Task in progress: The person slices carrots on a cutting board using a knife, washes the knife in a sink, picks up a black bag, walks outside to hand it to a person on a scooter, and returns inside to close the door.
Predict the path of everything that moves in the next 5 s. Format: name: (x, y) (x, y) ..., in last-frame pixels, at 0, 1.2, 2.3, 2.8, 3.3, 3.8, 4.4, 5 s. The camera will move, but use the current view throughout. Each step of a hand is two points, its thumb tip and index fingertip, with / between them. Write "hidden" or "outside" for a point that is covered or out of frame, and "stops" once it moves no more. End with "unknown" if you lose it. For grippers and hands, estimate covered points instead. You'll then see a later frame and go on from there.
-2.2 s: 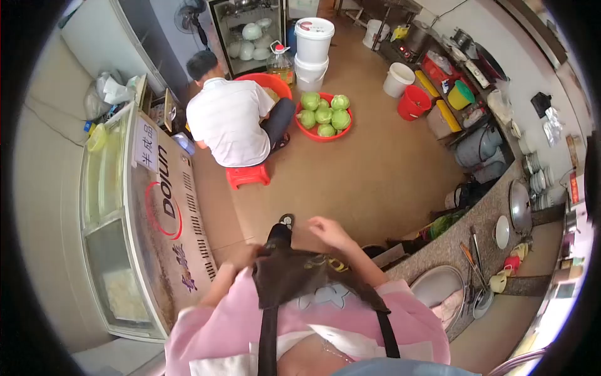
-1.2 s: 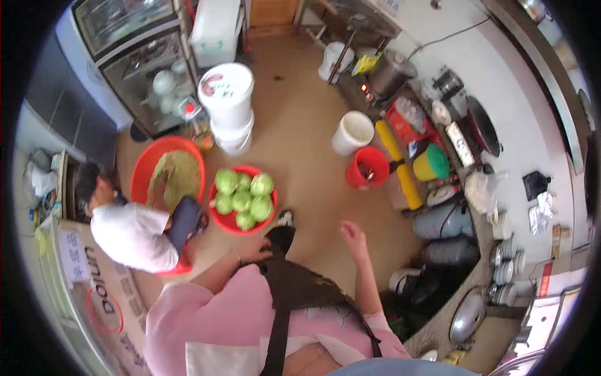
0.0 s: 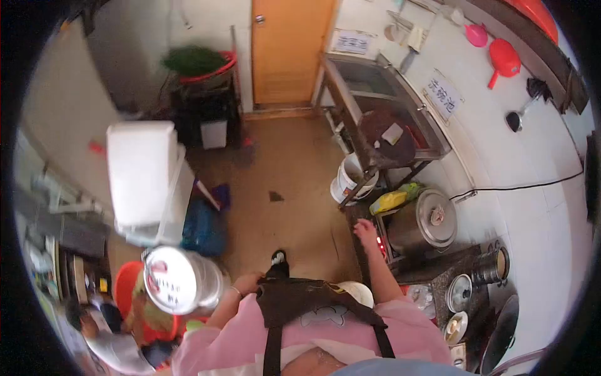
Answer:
steel cleaver: (392, 134) (394, 133) (402, 134) (394, 124) (386, 123) stops
short carrot: hidden hidden (406, 108) (387, 123) (386, 123) (387, 123) (397, 111) (394, 115)
left hand: (267, 283)/(264, 276) (379, 103)/(379, 103) (401, 105)/(401, 107) (383, 119)/(388, 120) (382, 119)/(387, 121) (382, 119)/(387, 121) (403, 114)/(410, 112) (401, 117)/(404, 116)
right hand: (357, 224)/(358, 220) (383, 131)/(391, 134) (391, 131)/(395, 136) (396, 126)/(399, 127) (390, 126)/(392, 126) (388, 128)/(390, 129) stops

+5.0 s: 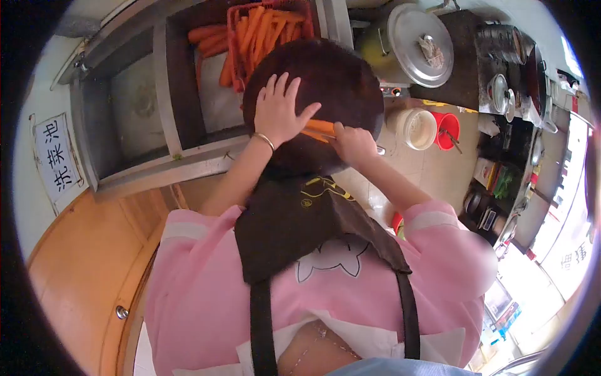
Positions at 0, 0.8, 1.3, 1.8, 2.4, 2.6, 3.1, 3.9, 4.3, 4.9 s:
steel cleaver: (318, 133) (319, 135) (353, 98) (361, 106) (322, 118) (322, 117) (321, 114) (319, 137) (319, 135) (310, 133)
left hand: (316, 106)/(296, 77) (310, 135)/(304, 108) (299, 146)/(298, 135) (314, 116)/(313, 105) (312, 93)/(306, 69) (318, 90)/(308, 64) (318, 87)/(306, 60) (316, 105)/(305, 75) (316, 104)/(305, 74) (284, 90)/(265, 57)
right hand: (332, 141)/(339, 133) (324, 141)/(331, 121) (365, 135)/(372, 124) (370, 143)/(377, 133) (340, 123)/(345, 119) (340, 124)/(344, 118) (339, 121)/(338, 114) (337, 143)/(338, 139) (334, 140)/(336, 136) (345, 158)/(347, 152)

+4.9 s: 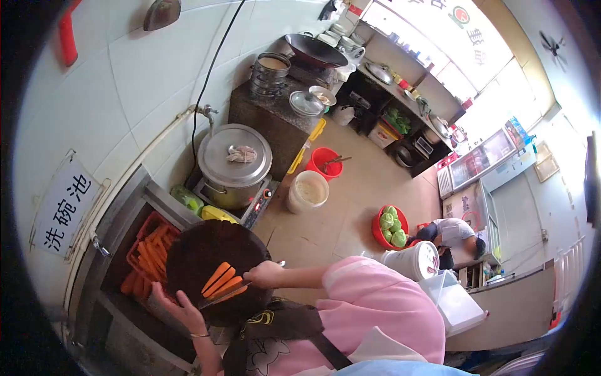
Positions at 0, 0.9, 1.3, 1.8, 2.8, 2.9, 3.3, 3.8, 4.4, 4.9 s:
steel cleaver: (224, 292) (228, 269) (214, 257) (220, 257) (258, 246) (254, 254) (235, 286) (238, 284) (243, 281) (253, 271)
short carrot: (223, 283) (157, 278) (165, 293) hidden hidden hidden hidden hidden hidden hidden
long thick carrot: (163, 296) (163, 296) (163, 296) (164, 288) (233, 289) (232, 287) (232, 285) (231, 284) (234, 281) (219, 279)
left hand: (178, 290)/(157, 283) (169, 267)/(162, 268) (178, 291)/(162, 290) (177, 299)/(169, 299) (230, 298)/(223, 287) (221, 301)/(214, 290) (220, 299)/(214, 288) (220, 298)/(214, 288) (200, 275)/(178, 259) (234, 259)/(212, 243)
right hand: (255, 282)/(253, 278) (247, 282)/(254, 280) (230, 274)/(237, 272) (229, 276)/(235, 270) (273, 266)/(278, 263) (276, 268)/(281, 265) (262, 273)/(260, 268) (264, 272)/(259, 268) (261, 272)/(257, 267) (257, 268)/(251, 261)

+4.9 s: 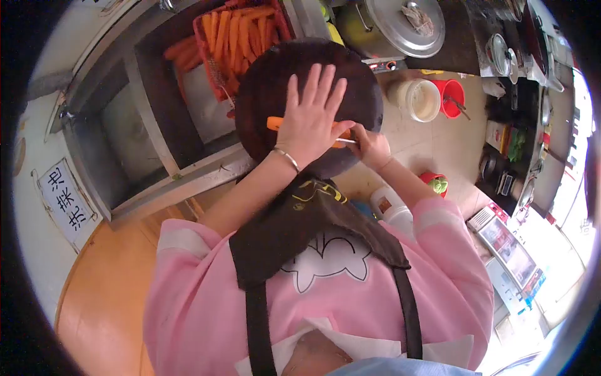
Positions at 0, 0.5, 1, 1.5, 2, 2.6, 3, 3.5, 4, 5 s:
steel cleaver: (342, 140) (327, 138) (325, 145) (321, 138) (326, 136) (302, 116) (318, 101) (371, 106) stops
left hand: (350, 122)/(343, 80) (329, 115)/(313, 74) (327, 125)/(314, 84) (316, 114)/(302, 78) (325, 119)/(309, 80) (321, 151)/(325, 139) (318, 153)/(323, 142) (319, 117)/(321, 95) (309, 149)/(314, 139) (336, 153)/(342, 126)
right hand: (348, 141)/(351, 129) (342, 147)/(340, 122) (341, 150)/(335, 123) (339, 141)/(336, 114) (335, 140)/(340, 119) (333, 136)/(340, 120) (347, 128)/(346, 115) (385, 134)/(381, 142) (388, 138)/(384, 139) (378, 143)/(382, 142)

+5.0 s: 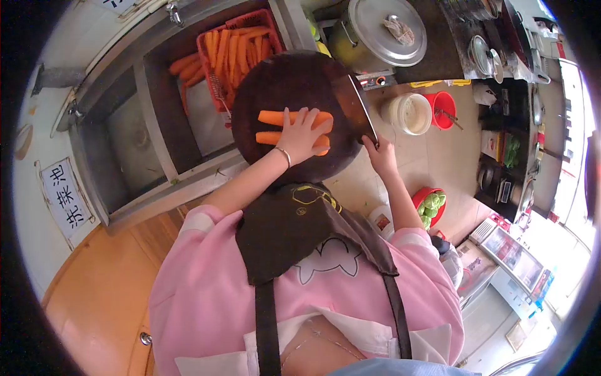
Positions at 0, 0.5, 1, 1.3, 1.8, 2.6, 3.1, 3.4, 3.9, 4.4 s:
steel cleaver: (355, 108) (317, 120) (321, 123) (316, 119) (312, 129) (310, 127) (314, 145) (318, 147) (312, 144) (308, 146)
long thick carrot: (295, 132) (306, 132) (305, 124) (304, 126) (300, 121) (297, 125) (299, 125) (300, 125) (300, 128) (299, 132)
left hand: (325, 149)/(329, 124) (303, 108)/(290, 78) (316, 93)/(300, 67) (309, 91)/(292, 68) (303, 99)/(281, 71) (304, 101)/(283, 74) (302, 120)/(293, 84) (311, 117)/(299, 84) (308, 120)/(289, 87) (304, 125)/(286, 92)
right hand: (364, 138)/(368, 138) (346, 129)/(351, 125) (334, 125)/(339, 119) (333, 124)/(338, 118) (332, 133)/(333, 126) (327, 129)/(329, 123) (328, 149)/(332, 143) (328, 149)/(331, 142) (320, 146)/(328, 141) (320, 150)/(327, 146)

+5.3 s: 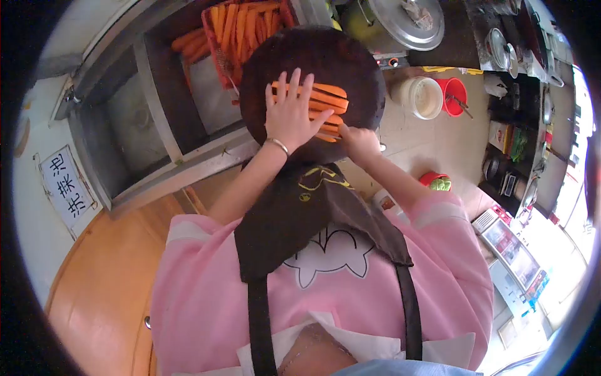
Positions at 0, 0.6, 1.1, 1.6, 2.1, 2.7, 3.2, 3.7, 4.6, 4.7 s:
steel cleaver: (328, 133) (310, 134) (382, 97) (337, 101) (329, 109) (310, 98) (310, 124) (343, 109) (309, 125) (307, 124)
long thick carrot: (316, 111) (312, 111) (304, 101) (227, 39) hidden hidden hidden hidden hidden hidden
tapered carrot: (198, 54) (198, 54) (198, 54) (198, 54) (198, 54) (186, 48) (210, 60) (225, 70) (300, 123) (301, 123)
thin carrot strip: (187, 75) (187, 75) (187, 75) (187, 75) (184, 69) (223, 45) hidden hidden hidden hidden
left hand: (327, 108)/(305, 73) (282, 86)/(254, 61) (320, 128)/(324, 89) (235, 34)/(223, 26) (190, 64)/(182, 59) (195, 53)/(188, 48) (207, 73)/(208, 75) (207, 97)/(200, 86) (275, 128)/(276, 114) (275, 127)/(276, 114)
right hand: (340, 139)/(345, 134) (344, 140)/(346, 137) (381, 130)/(386, 130) (339, 133)/(345, 133) (321, 139)/(325, 143) (302, 129)/(311, 132) (299, 153)/(306, 158) (341, 143)/(348, 144) (345, 138)/(350, 133) (345, 138)/(350, 133)

